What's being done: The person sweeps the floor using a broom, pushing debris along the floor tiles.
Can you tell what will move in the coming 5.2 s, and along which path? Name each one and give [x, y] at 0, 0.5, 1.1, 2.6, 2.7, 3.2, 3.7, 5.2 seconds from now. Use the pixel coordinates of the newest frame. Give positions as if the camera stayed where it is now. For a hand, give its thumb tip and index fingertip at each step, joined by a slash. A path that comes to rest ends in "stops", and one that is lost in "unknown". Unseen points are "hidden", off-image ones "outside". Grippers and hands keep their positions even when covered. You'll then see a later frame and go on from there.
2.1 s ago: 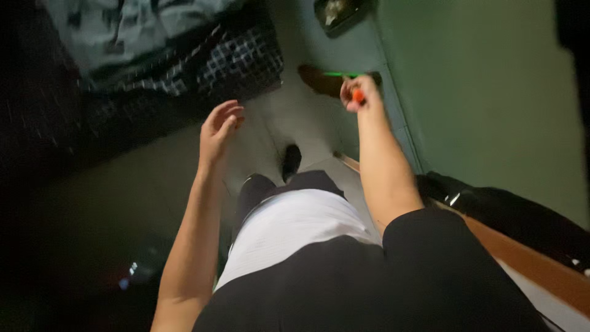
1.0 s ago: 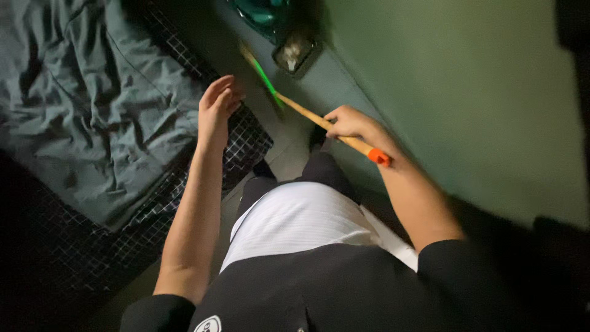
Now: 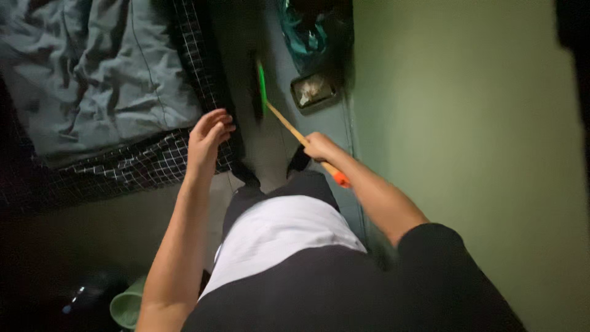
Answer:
broom with green head and orange-tipped wooden handle: [295, 132] [289, 78] [317, 127] [351, 164] [349, 164] [346, 155] [336, 173] [272, 60]
left hand: [221, 122]/[223, 110] [230, 124]/[230, 113] [233, 120]/[234, 109] [303, 73]/[310, 65] [312, 64]/[320, 57] [329, 159]/[353, 160] [327, 182]/[339, 177] [230, 33]/[238, 28]
right hand: [307, 149]/[305, 148] [301, 99]/[296, 96] [333, 146]/[328, 141] [365, 186]/[361, 183] [362, 188]/[356, 183] [348, 163]/[343, 171] [335, 179]/[332, 176] [273, 77]/[272, 69]

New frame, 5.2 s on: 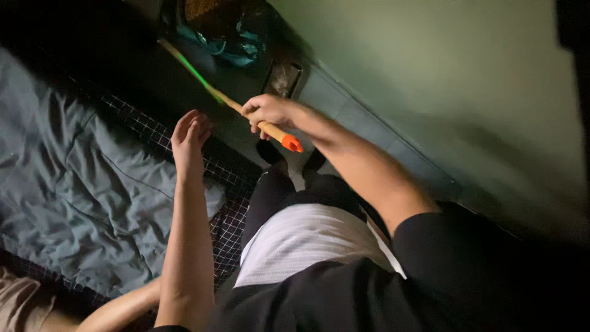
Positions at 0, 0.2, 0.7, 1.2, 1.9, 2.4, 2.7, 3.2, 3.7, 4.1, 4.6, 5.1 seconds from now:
broom with green head and orange-tipped wooden handle: [242, 110] [242, 107] [290, 138] [294, 125] [382, 133] [414, 126] [425, 141] [441, 166] [414, 174] [386, 171] [376, 150] [378, 151]
dark door with brown wooden edge: [528, 277] [528, 277] [528, 277] [528, 277] [528, 277] [528, 277] outside outside [486, 297] stops
left hand: [195, 122]/[196, 110] [197, 119]/[198, 109] [216, 104]/[219, 94] [300, 135]/[300, 125] [393, 150]/[396, 144] [416, 138]/[414, 131] [427, 151]/[427, 144] [440, 175]/[438, 173] [415, 183]/[418, 182] [390, 171]/[414, 161] [342, 81]/[348, 71] [311, 99]/[313, 91]
right hand: [254, 122]/[247, 116] [257, 120]/[254, 121] [316, 156]/[302, 149] [300, 133]/[297, 134] [387, 146]/[379, 143] [440, 206]/[447, 207] [477, 288]/[483, 300] [469, 299]/[476, 311] [390, 184]/[381, 181] [384, 158]/[375, 158] [372, 143]/[369, 143] [375, 143]/[373, 150]

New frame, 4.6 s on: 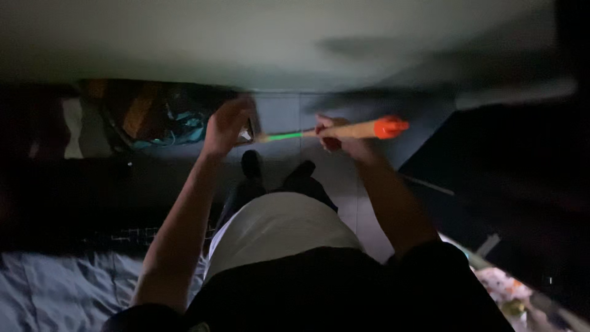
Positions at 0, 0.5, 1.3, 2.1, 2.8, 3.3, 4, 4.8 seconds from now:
broom with green head and orange-tipped wooden handle: [324, 133] [327, 133] [320, 131] [344, 147] [320, 134] [344, 137] [360, 132] [340, 145]
left hand: [245, 113]/[247, 101] [239, 139]/[238, 130] [251, 144]/[251, 135] [251, 148]/[249, 141] [254, 152]/[251, 146] [257, 141]/[254, 135] [263, 133]/[260, 126] [263, 126]/[258, 118]
right hand: [317, 130]/[317, 131] [320, 129]/[322, 135] [318, 128]/[319, 131] [352, 157]/[347, 145] [308, 134]/[306, 134] [350, 144]/[347, 143] [366, 140]/[362, 139] [344, 152]/[341, 148]

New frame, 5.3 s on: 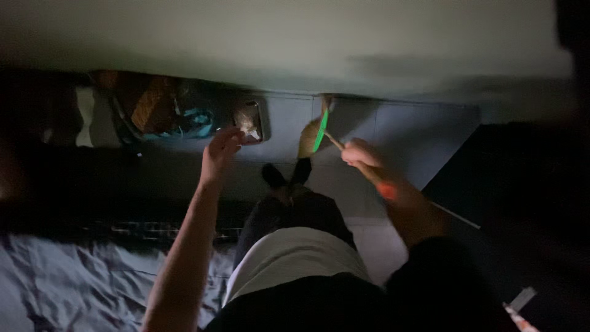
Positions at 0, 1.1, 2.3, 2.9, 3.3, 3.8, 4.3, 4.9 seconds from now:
broom with green head and orange-tipped wooden handle: [347, 152] [396, 163] [355, 166] [384, 186] [366, 169] [366, 173] [387, 184] [378, 157]
left hand: [236, 138]/[238, 130] [311, 158]/[310, 151] [293, 181]/[295, 174] [292, 185]/[292, 176] [303, 183]/[302, 175] [294, 186]/[293, 178] [280, 191]/[280, 181] [282, 177]/[280, 166]
right hand: [342, 155]/[339, 154] [401, 169]/[398, 171] [362, 172]/[362, 174] [393, 193]/[392, 194] [368, 175]/[366, 177] [373, 179]/[374, 183] [398, 192]/[394, 188] [386, 169]/[388, 165]

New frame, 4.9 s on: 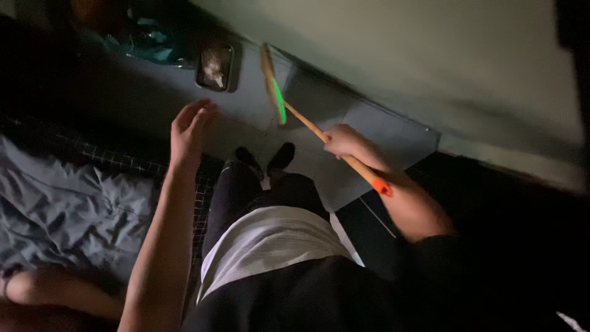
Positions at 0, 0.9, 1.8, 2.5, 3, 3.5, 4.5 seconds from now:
broom with green head and orange-tipped wooden handle: [321, 135] [140, 86] [157, 103] outside outside outside hidden
left hand: [204, 111]/[208, 100] [38, 85]/[49, 75] [39, 44]/[49, 36] outside outside outside outside
right hand: [324, 148]/[327, 146] [167, 102]/[162, 99] [175, 110]/[174, 111] outside outside outside unknown

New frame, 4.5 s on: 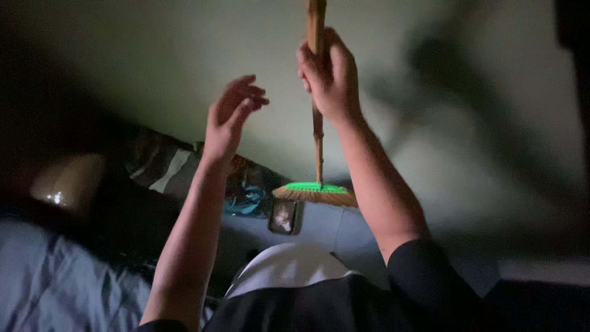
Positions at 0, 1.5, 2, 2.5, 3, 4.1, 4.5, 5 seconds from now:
broom with green head and orange-tipped wooden handle: [316, 97] [227, 94] [116, 71] [65, 95] [145, 148] [248, 233] [246, 252] [297, 263]
left hand: [254, 101]/[254, 79] [163, 104]/[167, 89] [77, 87]/[90, 74] [76, 127]/[70, 109] [167, 160]/[154, 144] [234, 276]/[220, 269] [242, 325]/[231, 317] outside
right hand: [303, 49]/[304, 55] [206, 63]/[207, 65] [76, 12]/[95, 27] [26, 22]/[52, 45] [119, 88]/[115, 101] [257, 235]/[258, 237] [262, 255]/[261, 256] [327, 257]/[317, 257]

